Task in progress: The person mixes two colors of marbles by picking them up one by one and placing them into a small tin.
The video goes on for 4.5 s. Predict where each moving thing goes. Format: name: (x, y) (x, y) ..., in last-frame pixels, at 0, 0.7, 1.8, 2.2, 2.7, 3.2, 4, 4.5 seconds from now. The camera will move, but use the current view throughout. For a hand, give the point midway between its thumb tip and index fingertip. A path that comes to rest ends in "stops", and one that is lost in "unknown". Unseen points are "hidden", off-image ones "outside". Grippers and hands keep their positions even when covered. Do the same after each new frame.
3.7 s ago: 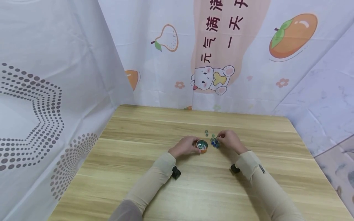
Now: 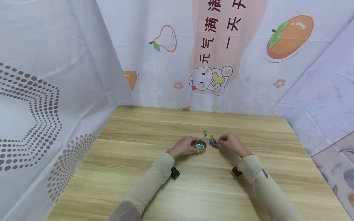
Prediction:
blue glass marble: (216, 146) (216, 146) (215, 145) (216, 144) (215, 142) (213, 141) (211, 140) (209, 140)
right hand: (218, 143) (217, 145) (217, 145) (217, 144) (216, 143) (215, 143) (212, 142) (209, 142)

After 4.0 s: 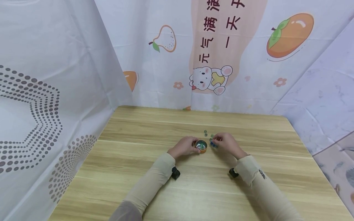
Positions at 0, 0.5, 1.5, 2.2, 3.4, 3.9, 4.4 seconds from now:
blue glass marble: (211, 140) (209, 140) (203, 144) (204, 145) hidden hidden hidden
right hand: (213, 142) (210, 141) (205, 145) (205, 146) (207, 144) (210, 140) (215, 142)

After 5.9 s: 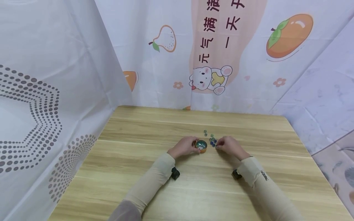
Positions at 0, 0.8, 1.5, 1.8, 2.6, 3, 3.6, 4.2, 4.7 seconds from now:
blue glass marble: (215, 145) (214, 143) (210, 143) (209, 142) (205, 142) (204, 144) (204, 146) hidden hidden
right hand: (216, 148) (215, 146) (210, 145) (208, 145) (206, 144) (205, 146) (205, 146) (207, 145) (209, 143)

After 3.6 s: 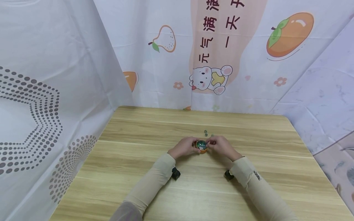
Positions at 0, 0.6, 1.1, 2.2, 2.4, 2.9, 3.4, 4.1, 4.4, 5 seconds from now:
right hand: (205, 146) (207, 145) (209, 143) (213, 139) (214, 139) stops

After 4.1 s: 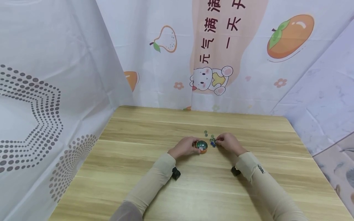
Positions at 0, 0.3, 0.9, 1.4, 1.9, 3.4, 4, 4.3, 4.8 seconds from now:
blue glass marble: (215, 142) (214, 142) (214, 140) (212, 138) (211, 138) (204, 145) (203, 147) hidden hidden
right hand: (215, 143) (216, 142) (216, 140) (214, 139) (212, 140) (205, 146) (206, 146) (210, 140) (212, 138)

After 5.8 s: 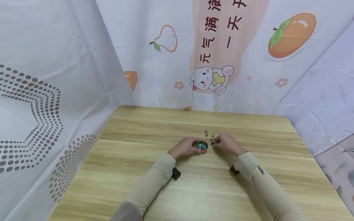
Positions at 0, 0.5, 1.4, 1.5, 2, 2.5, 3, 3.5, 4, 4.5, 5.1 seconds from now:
blue glass marble: (213, 144) (213, 144) (212, 143) (212, 143) (211, 141) (211, 140) (210, 141) (208, 142) (205, 144) (204, 146) (204, 147)
right hand: (213, 148) (214, 148) (214, 146) (214, 146) (212, 144) (211, 143) (210, 143) (208, 144) (207, 146) stops

